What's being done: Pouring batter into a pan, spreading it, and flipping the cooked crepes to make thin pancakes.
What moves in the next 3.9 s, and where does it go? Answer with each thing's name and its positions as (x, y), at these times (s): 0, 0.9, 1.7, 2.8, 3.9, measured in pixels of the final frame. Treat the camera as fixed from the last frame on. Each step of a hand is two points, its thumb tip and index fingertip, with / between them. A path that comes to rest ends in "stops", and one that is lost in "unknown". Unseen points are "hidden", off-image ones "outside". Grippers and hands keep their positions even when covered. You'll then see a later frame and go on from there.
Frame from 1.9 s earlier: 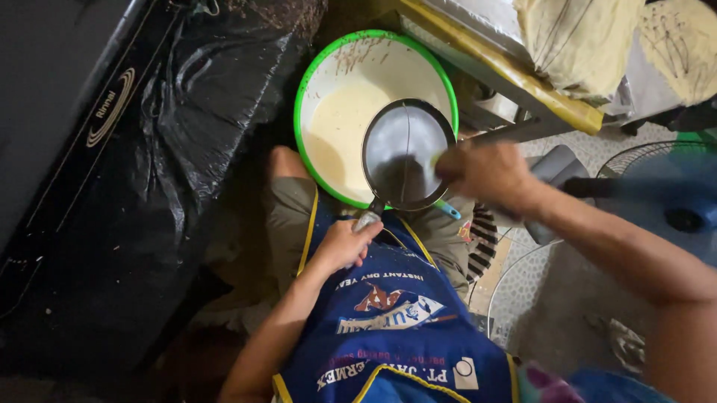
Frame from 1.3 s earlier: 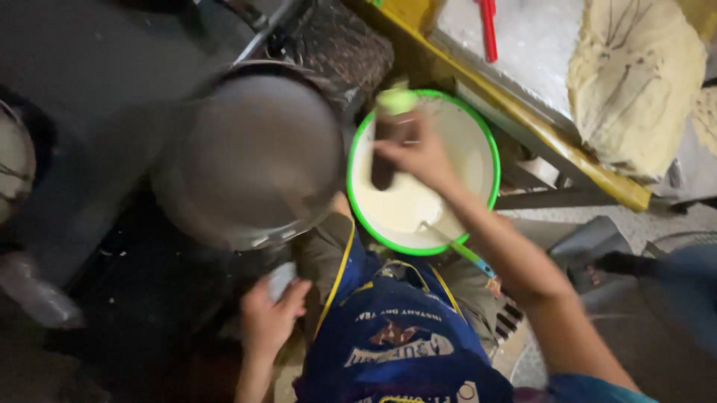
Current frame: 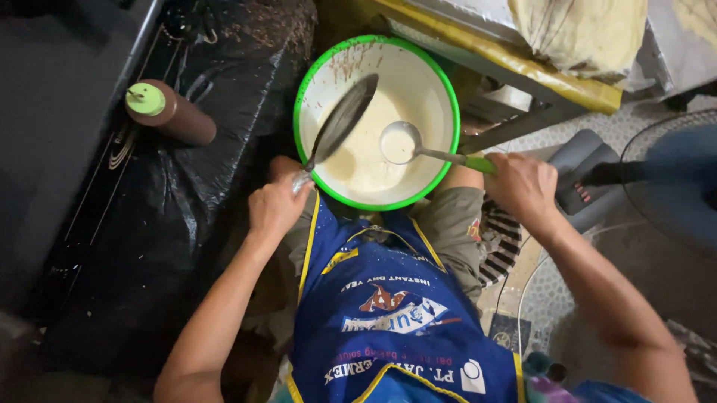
frying pan with wrapped grey handle: (345, 118) (326, 103) (388, 128) (375, 139) (258, 119)
ladle with green handle: (443, 156) (379, 101) (420, 113) (416, 187) hidden
left hand: (312, 184)/(293, 189) (319, 182)/(332, 198) (358, 188)/(352, 205) (319, 198)/(302, 187) (281, 240)/(279, 224)
right hand: (485, 179)/(486, 161) (452, 153)/(446, 123) (457, 162)/(461, 140) (441, 201)/(440, 200) outside

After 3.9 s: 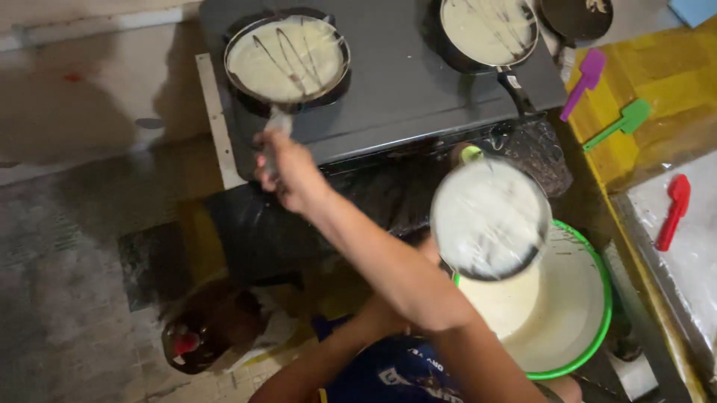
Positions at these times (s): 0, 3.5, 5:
frying pan with wrapped grey handle: (287, 59) outside (543, 334)
chocolate squeeze bottle with green cap: (468, 156) (468, 156) outside
left hand: (413, 295)/(422, 284) (430, 310)/(417, 307) (475, 373)/(455, 377)
right hand: (263, 131)/(256, 141) outside outside/(582, 382)

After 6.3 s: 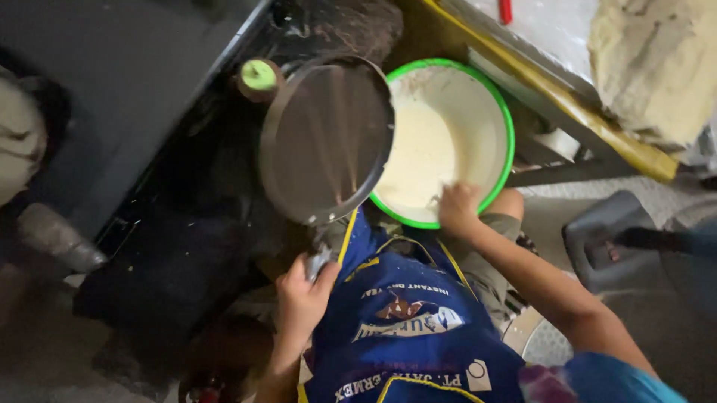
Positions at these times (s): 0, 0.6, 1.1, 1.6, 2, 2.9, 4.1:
frying pan with wrapped grey handle: (327, 140) (460, 146) (447, 140) (433, 119) (435, 96) (482, 129) (444, 113)
ladle with green handle: (439, 204) (502, 188) (486, 161) (487, 124) (481, 147) (514, 147) (474, 220)
left hand: (337, 266)/(323, 262) (366, 202)/(342, 205) (377, 183)/(371, 197) (365, 179)/(370, 201) (402, 186)/(402, 200) (402, 202)/(397, 214) (382, 190)/(367, 194)
right hand: (439, 203)/(441, 193) (540, 210)/(536, 206) (544, 207)/(538, 181) (537, 174)/(534, 147) (534, 200)/(531, 175) (549, 210)/(559, 182) (483, 194)/(492, 174)

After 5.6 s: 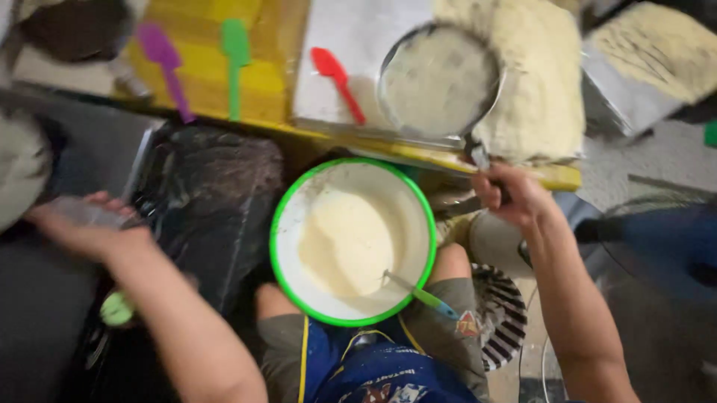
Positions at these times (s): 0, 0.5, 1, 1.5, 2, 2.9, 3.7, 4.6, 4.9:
frying pan with wrapped grey handle: (16, 166) outside stops
green frying pan with black handle: (439, 82) (489, 24) (367, 31) outside (238, 304) (343, 266) (198, 280) (476, 291) (492, 299)
chocolate squeeze bottle with green cap: (125, 307) (125, 307) (125, 307) (125, 307) (279, 304) (409, 277) hidden (149, 275) (149, 275)
red spatula: (337, 83) (337, 83) (337, 83) (337, 83) (337, 83) (337, 83) (337, 83) (551, 319) (477, 239)
left hand: (33, 225)/(84, 199) (169, 259)/(215, 229) (335, 250)/(316, 226) outside outside (326, 354)/(332, 370) (249, 394)/(258, 400) (430, 363)/(422, 383) (427, 378)/(417, 400)
right hand: (484, 168)/(473, 177) (519, 101)/(532, 68) (417, 141)/(417, 146) (193, 323)/(197, 276) (268, 322)/(284, 266) (384, 281)/(412, 237) (312, 134)/(306, 117) (546, 341)/(551, 332) (513, 337)/(517, 328)

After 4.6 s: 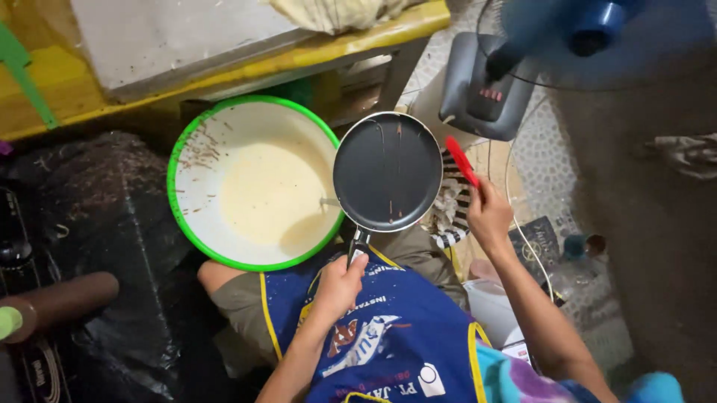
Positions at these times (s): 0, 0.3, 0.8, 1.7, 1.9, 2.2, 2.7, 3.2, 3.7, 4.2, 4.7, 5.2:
green frying pan with black handle: (388, 171) (394, 172) (182, 237) (213, 219) (220, 206) (216, 198) (202, 206) (254, 192) (269, 188) (265, 190) (240, 193) (232, 207)
ladle with green handle: (329, 201) (329, 201) (329, 201) (315, 192) (288, 206) (245, 212) (218, 205) (256, 206) (284, 170) (286, 176) (290, 194) (332, 192)
red spatula: (463, 162) (353, 118) (153, 38) (188, 53) stops
left hand: (362, 254)/(362, 275) (354, 268)/(354, 290) (236, 316)/(252, 318) (220, 294)/(222, 305) (236, 272)/(246, 283) (234, 257)/(251, 269) (246, 270)/(265, 279) (263, 242)/(276, 259) (283, 264)/(294, 277) (282, 268)/(294, 282) (267, 269)/(282, 282) (229, 292)/(219, 309)
right hand: (472, 185)/(474, 175) (443, 197)/(447, 186) (220, 62)/(196, 26) (374, 178)/(367, 156) (365, 191)/(350, 166) (338, 195)/(311, 178) (319, 192)/(290, 177) (345, 203)/(321, 185) (363, 190)/(346, 168) (374, 194)/(355, 173) (377, 206)/(356, 191) (378, 200)/(369, 185)

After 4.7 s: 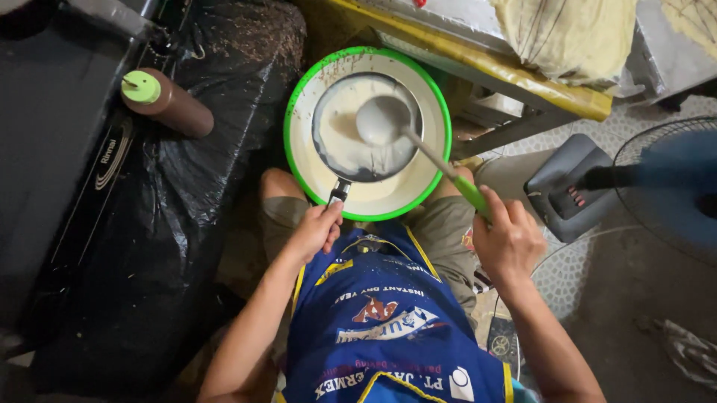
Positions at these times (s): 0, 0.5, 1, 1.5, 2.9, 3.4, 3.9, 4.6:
frying pan with wrapped grey handle: hidden hidden hidden outside outside outside outside (90, 169)
green frying pan with black handle: (366, 127) (369, 132) (364, 129) (336, 147) hidden hidden hidden outside
ladle with green handle: (428, 154) (426, 179) (411, 196) hidden (426, 200) stops
left hand: (340, 203)/(341, 222) (312, 198)/(292, 206) (315, 194)/(298, 202) (307, 202)/(323, 219) unknown
right hand: (485, 212)/(484, 188) (458, 211)/(458, 194) (437, 217)/(429, 201) (174, 267)/(185, 269) (506, 116)/(494, 111) (563, 19)/outside outside (255, 192)/(264, 210)

